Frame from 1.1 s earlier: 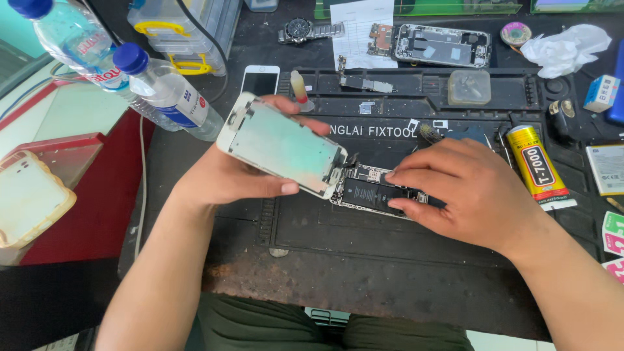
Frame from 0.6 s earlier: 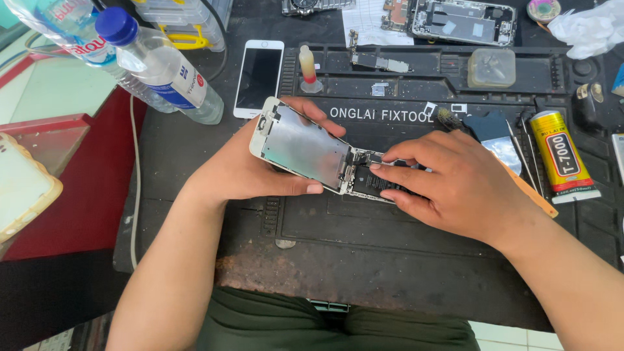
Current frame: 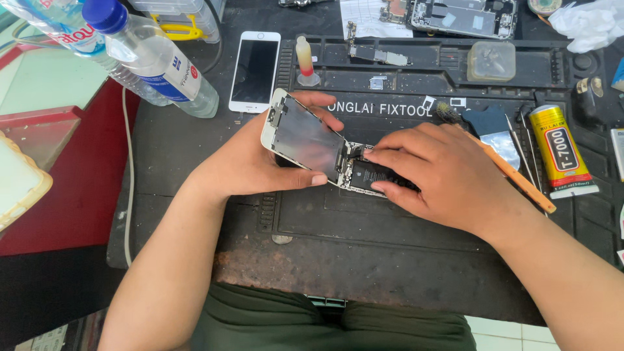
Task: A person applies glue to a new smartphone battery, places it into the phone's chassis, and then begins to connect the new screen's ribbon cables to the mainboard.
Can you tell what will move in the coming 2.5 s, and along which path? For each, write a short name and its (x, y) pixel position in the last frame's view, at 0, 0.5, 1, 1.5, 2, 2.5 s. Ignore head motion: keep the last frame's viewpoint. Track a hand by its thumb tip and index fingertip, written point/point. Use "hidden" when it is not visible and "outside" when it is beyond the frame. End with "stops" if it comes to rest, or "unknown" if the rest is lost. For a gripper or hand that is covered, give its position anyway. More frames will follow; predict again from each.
white phone screen assembly with metal backplate: (304, 137) (302, 132) (308, 128) (314, 129) stops
left hand: (324, 181)/(333, 105) (322, 174)/(329, 94) (326, 176)/(335, 131) (334, 181)/(342, 90) stops
right hand: (376, 185)/(368, 157) (371, 179)/(363, 151) (371, 173)/(358, 153) (372, 172)/(361, 156) (371, 172)/(361, 159) (372, 178)/(364, 158)

